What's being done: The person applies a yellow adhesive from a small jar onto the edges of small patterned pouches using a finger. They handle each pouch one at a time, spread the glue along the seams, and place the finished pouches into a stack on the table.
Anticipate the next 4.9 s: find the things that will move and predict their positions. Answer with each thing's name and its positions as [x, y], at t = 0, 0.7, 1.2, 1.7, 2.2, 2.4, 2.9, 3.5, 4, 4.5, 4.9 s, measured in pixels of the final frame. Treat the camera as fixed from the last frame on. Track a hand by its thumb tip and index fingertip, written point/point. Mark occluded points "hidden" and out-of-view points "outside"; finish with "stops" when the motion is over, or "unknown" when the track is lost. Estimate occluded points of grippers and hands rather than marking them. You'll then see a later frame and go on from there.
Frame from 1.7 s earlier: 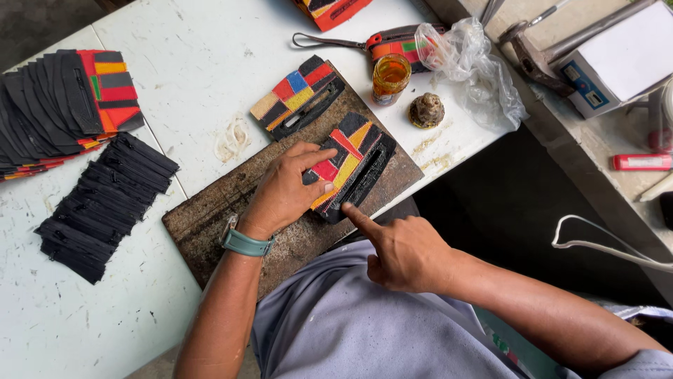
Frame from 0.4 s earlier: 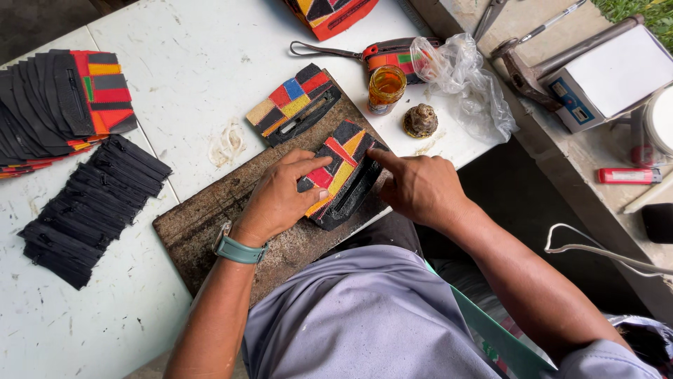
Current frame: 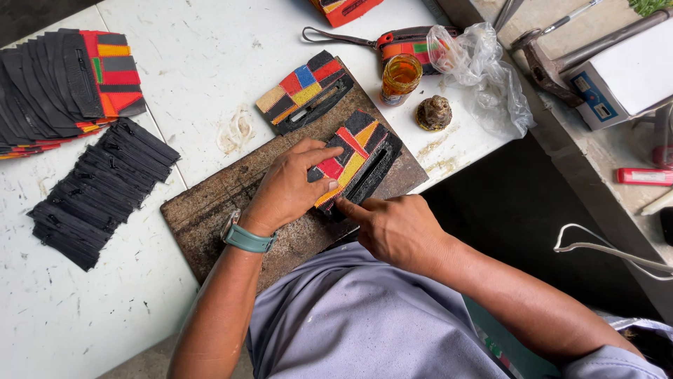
patchwork pouch panel, black with red and yellow stripes: [354, 163] [293, 70] [299, 80] [298, 73] stops
patchwork pouch panel with large red corner, yellow patch and blue stripe: hidden [344, 160] [344, 160] [362, 158] [360, 161] [361, 160] [360, 158] [362, 161] [360, 159] stops
left hand: [335, 184]/[338, 149] [266, 65]/[267, 45] [282, 68]/[269, 45] [350, 155]/[332, 128] [350, 160]/[352, 134] [347, 165]/[352, 133] [348, 161]/[353, 131] [352, 164]/[356, 134] [348, 163]/[352, 133] [344, 163]/[347, 135] [341, 165]/[346, 138]
right hand: [363, 229]/[342, 196] [412, 133]/[408, 100] [430, 78]/[400, 67] [464, 85]/[425, 66] [433, 210]/[402, 134] [412, 212]/[383, 141] [423, 114]/[414, 81] [431, 83]/[421, 63] [400, 222]/[382, 140] [377, 244]/[357, 165] [371, 239]/[343, 188]

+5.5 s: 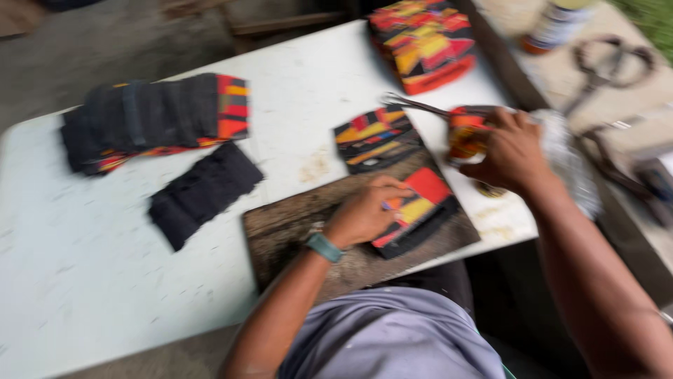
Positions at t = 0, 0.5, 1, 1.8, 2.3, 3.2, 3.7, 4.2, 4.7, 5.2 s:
right hand: [463, 175]/[468, 141] [455, 173]/[464, 144] [472, 180]/[481, 129] [474, 193]/[478, 145] [457, 240]/[454, 169] [428, 264]/[408, 232] [468, 221]/[451, 196] [469, 262]/[457, 194] [452, 266]/[451, 199] [445, 275]/[438, 209]

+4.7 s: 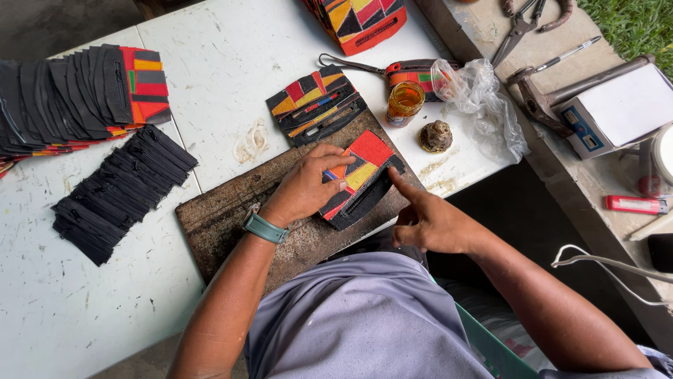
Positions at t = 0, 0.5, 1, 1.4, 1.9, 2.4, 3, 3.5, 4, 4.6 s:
right hand: [398, 236]/[392, 168] [392, 246]/[380, 180] [377, 259]/[358, 216] [421, 116]/[416, 98] [414, 164]/[403, 110] [392, 269]/[366, 198] [379, 255]/[348, 212] [401, 212]/[388, 178] [388, 212]/[375, 177] [356, 245]/[338, 206]

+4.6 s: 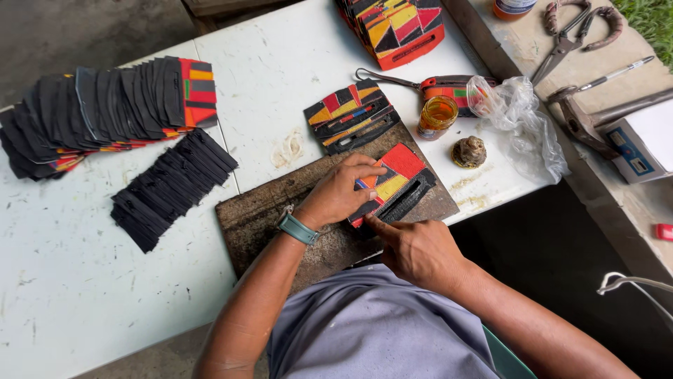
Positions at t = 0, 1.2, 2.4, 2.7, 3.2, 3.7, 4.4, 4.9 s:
patchwork pouch panel with large red corner, yellow patch and blue stripe: [390, 187] [384, 188] [418, 198] [422, 195] [333, 130] [320, 79] [341, 89] [341, 89]
left hand: [376, 194]/[384, 172] [373, 191]/[380, 172] [391, 210]/[386, 181] [369, 200]/[372, 177] [275, 143]/[278, 128] [282, 85]/[280, 74] [315, 87]/[302, 72] [384, 184]/[368, 161]
right hand: [384, 252]/[367, 213] [426, 253]/[425, 178] [437, 194]/[470, 117] [460, 178]/[494, 118] [503, 156]/[540, 96] [471, 171]/[492, 110] [468, 132]/[457, 101] [465, 117]/[438, 109]

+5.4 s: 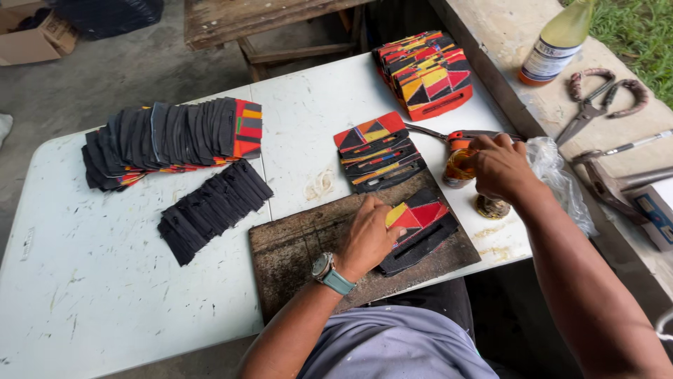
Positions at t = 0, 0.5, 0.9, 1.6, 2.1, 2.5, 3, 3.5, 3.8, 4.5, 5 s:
left hand: [403, 232]/[390, 211] [400, 231]/[392, 209] [401, 234]/[405, 216] stops
right hand: [489, 176]/[463, 165] [490, 176]/[459, 165] [490, 201]/[472, 177] [449, 286]/[445, 219] [433, 299]/[418, 229] [424, 299]/[403, 245] [454, 262]/[441, 224] [471, 255]/[456, 226] [478, 189]/[471, 172] [479, 241]/[449, 212] [466, 283]/[448, 228]

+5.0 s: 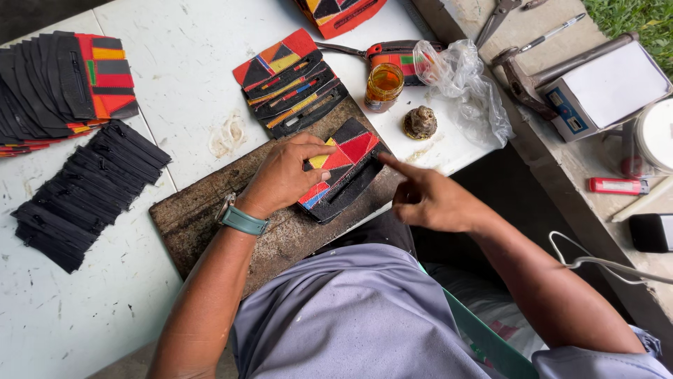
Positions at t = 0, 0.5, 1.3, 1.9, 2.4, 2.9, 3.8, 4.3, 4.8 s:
left hand: [329, 178]/[334, 151] [327, 176]/[333, 151] [330, 180]/[336, 148] [329, 189]/[334, 149] stops
right hand: [400, 218]/[377, 162] [396, 130]/[397, 94] [412, 128]/[399, 88] [387, 236]/[366, 166] [376, 249]/[352, 186] [365, 231]/[341, 202] [390, 188]/[377, 155] [358, 226]/[337, 190] [353, 235]/[333, 206]

